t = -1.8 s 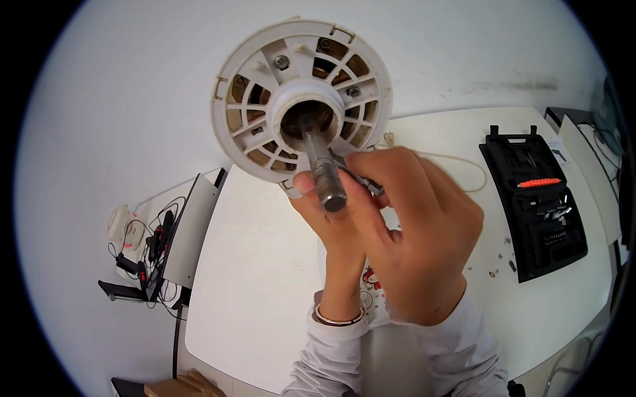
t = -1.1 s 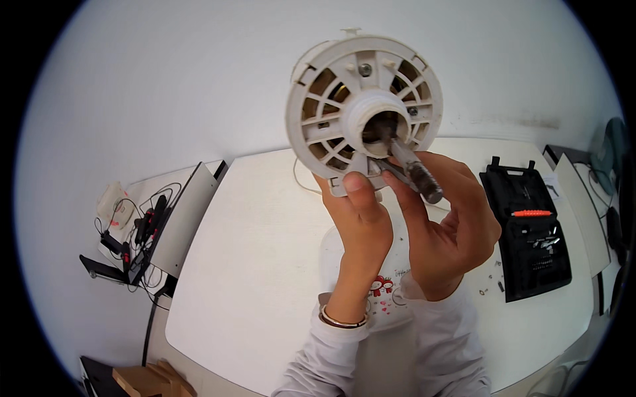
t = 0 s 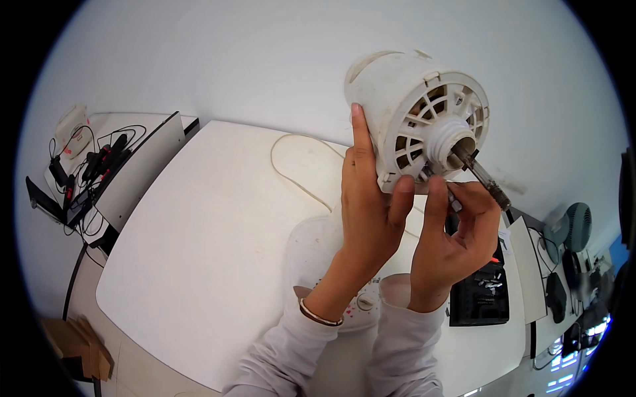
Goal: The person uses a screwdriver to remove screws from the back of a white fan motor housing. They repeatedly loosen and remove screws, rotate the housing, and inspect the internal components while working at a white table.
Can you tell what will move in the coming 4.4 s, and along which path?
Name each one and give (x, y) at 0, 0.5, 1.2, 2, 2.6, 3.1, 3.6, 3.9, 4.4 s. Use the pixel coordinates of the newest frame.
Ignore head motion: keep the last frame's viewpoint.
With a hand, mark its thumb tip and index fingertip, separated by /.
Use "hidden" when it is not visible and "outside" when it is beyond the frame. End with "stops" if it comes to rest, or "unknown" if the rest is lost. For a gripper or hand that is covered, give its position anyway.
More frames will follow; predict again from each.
small metal screwdriver: (447, 195) (447, 189) (458, 185) (448, 188) (448, 183) (449, 185) (446, 184) (446, 184) (441, 170)
left hand: (411, 171)/(350, 113) (423, 175)/(358, 112) (437, 175)/(368, 114) (430, 172)/(361, 111) (426, 172)/(356, 111) (427, 172)/(357, 110) (425, 171)/(357, 110) (422, 173)/(357, 112) (412, 165)/(360, 112)
right hand: (432, 182)/(448, 186) (445, 181)/(446, 184) (450, 184)/(458, 198) (447, 190)/(462, 187) (446, 188)/(458, 188) (450, 193)/(459, 182) (446, 195)/(456, 183) (447, 193)/(454, 184) (438, 178)/(453, 186)

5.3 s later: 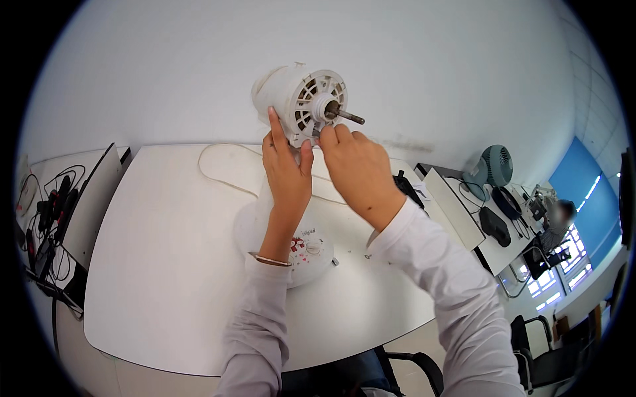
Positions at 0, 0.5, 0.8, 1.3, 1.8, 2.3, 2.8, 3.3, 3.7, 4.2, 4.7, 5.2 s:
small metal screwdriver: (321, 134) (331, 138) (329, 137) (331, 142) (324, 141) (323, 134) (328, 143) (368, 272) (376, 179) (342, 98) (337, 96) (330, 96)
left hand: (308, 140)/(270, 111) (314, 142)/(269, 111) (312, 141)/(264, 111) (311, 141)/(263, 110) (309, 142)/(263, 109) (308, 142)/(266, 110) (301, 140)/(262, 110) (285, 127)/(248, 103) (292, 119)/(245, 96) (298, 127)/(251, 96) (301, 127)/(253, 95) (304, 129)/(255, 97)
right hand: (327, 147)/(335, 144) (336, 148)/(345, 142) (334, 148)/(344, 142) (335, 152)/(341, 146) (333, 154)/(340, 152) (322, 142)/(329, 150) (333, 144)/(341, 157) (372, 271)/(355, 274) (386, 186)/(372, 178) (346, 101)/(350, 101) (346, 110)/(353, 109) (336, 98)/(345, 107)

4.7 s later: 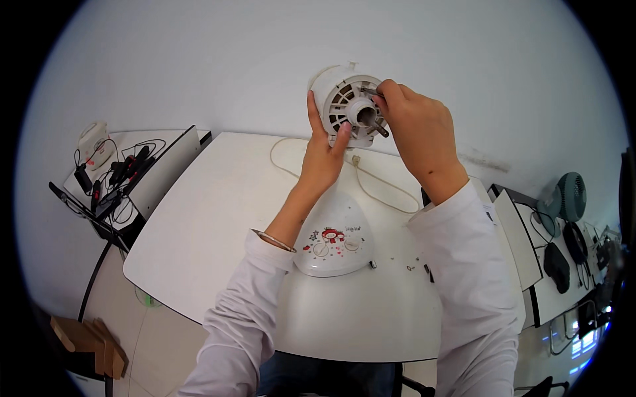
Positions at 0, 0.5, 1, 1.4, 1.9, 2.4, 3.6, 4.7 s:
small metal screwdriver: (375, 93) (372, 94) (378, 89) (378, 85) (377, 89) (435, 106) hidden hidden
left hand: (346, 122)/(305, 92) (348, 125)/(307, 94) (350, 123)/(307, 95) (354, 122)/(309, 97) (357, 125)/(312, 99) (349, 123)/(308, 95) (344, 130)/(310, 104) (331, 121)/(310, 103)
right hand: (385, 107)/(390, 106) (376, 95)/(388, 105) (389, 107)/(395, 104) (398, 101)/(395, 90) (373, 86)/(384, 104) (441, 104)/(430, 126) (433, 257)/(432, 255) (390, 239)/(388, 234)

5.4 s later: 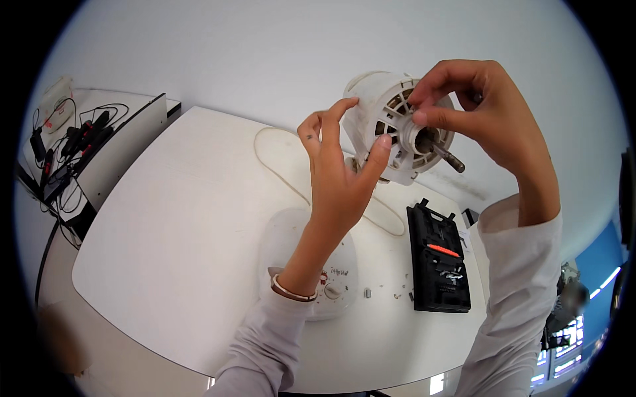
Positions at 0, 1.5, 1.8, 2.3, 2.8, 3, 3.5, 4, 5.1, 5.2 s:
left hand: (384, 143)/(344, 98) (413, 153)/(361, 94) (415, 156)/(362, 95) (414, 155)/(363, 95) (411, 152)/(365, 95) (410, 153)/(364, 95) (415, 154)/(364, 95) (410, 152)/(365, 94) stops
right hand: (419, 121)/(422, 108) (427, 125)/(433, 110) (430, 125)/(430, 103) (428, 127)/(424, 116) (428, 127)/(422, 117) (431, 127)/(423, 116) (428, 125)/(424, 112) (429, 127)/(422, 113) (423, 120)/(428, 113) (425, 123)/(429, 116)

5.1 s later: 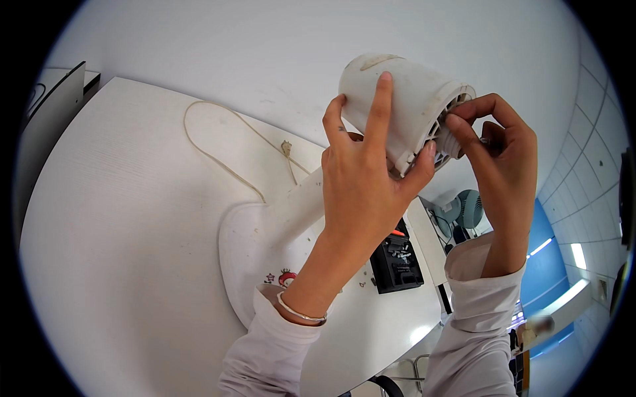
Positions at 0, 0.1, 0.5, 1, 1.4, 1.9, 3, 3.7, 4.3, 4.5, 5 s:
right hand: (451, 124)/(458, 118) (451, 127)/(457, 121) (458, 124)/(462, 115) (454, 123)/(459, 118) (445, 133)/(454, 124) (451, 132)/(455, 124) (438, 154)/(449, 130) (442, 139)/(450, 123) (450, 136)/(456, 125) (449, 135)/(457, 122) (446, 131)/(455, 122)

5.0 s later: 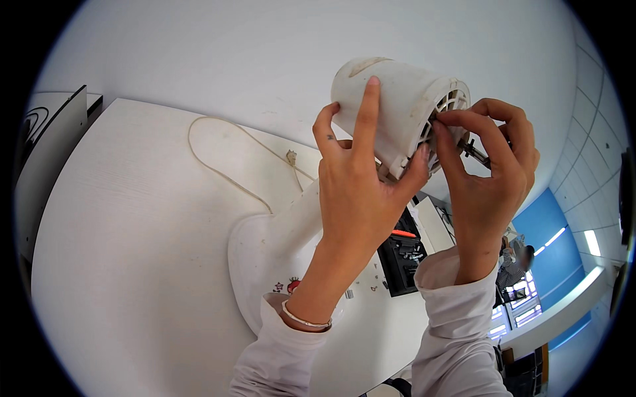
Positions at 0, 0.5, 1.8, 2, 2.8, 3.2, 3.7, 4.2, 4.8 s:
white fan motor housing: (399, 110) (399, 111) (398, 111) (399, 111) (401, 111) (399, 111) (401, 113) (397, 118) (421, 124)
small silver screw: (434, 117) hidden (435, 119) (436, 121) hidden hidden hidden (420, 127) (420, 127)
left hand: (415, 155)/(374, 81) (416, 156)/(375, 82) (413, 153)/(376, 83) (415, 155)/(379, 84) (414, 157)/(380, 82) (413, 156)/(377, 82) (412, 157)/(380, 86) (388, 160)/(357, 83) (409, 143)/(393, 63)
right hand: (442, 130)/(449, 120) (446, 128)/(449, 120) (445, 132)/(456, 130) (443, 134)/(455, 130) (441, 132)/(449, 132) (438, 129)/(447, 126) (438, 139)/(446, 130) (510, 171)/(505, 137) (487, 187)/(464, 162)

